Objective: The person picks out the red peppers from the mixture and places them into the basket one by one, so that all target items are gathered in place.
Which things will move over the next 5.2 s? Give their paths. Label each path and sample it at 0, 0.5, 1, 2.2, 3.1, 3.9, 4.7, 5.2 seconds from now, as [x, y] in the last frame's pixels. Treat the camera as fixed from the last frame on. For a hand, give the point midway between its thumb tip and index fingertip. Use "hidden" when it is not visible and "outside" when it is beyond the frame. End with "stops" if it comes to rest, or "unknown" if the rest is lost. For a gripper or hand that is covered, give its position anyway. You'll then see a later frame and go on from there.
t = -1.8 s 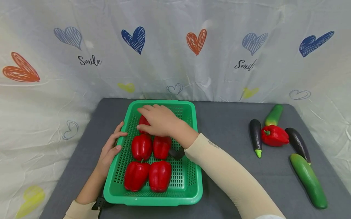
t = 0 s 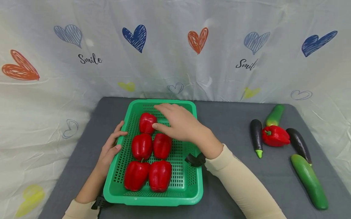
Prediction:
right hand: [153, 116] [161, 114] [175, 112] [251, 119] [272, 134] [272, 141] stops

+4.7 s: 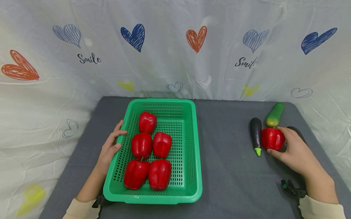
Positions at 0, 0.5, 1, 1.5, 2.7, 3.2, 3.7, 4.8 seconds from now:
red bell pepper: [273, 139] [274, 138] [274, 134] [272, 130] [246, 119] [229, 114] [211, 113] [188, 110]
right hand: [271, 140] [273, 139] [273, 136] [272, 132] [246, 120] [228, 116] [210, 115] [186, 110]

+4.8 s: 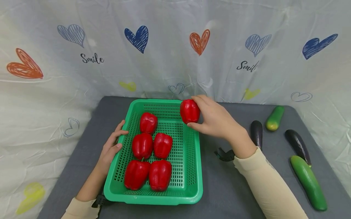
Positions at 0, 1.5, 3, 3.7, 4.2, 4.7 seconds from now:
red bell pepper: [190, 112] [170, 109] [165, 121] stops
right hand: [188, 112] [167, 108] [161, 123] [160, 121] [159, 120] [164, 119]

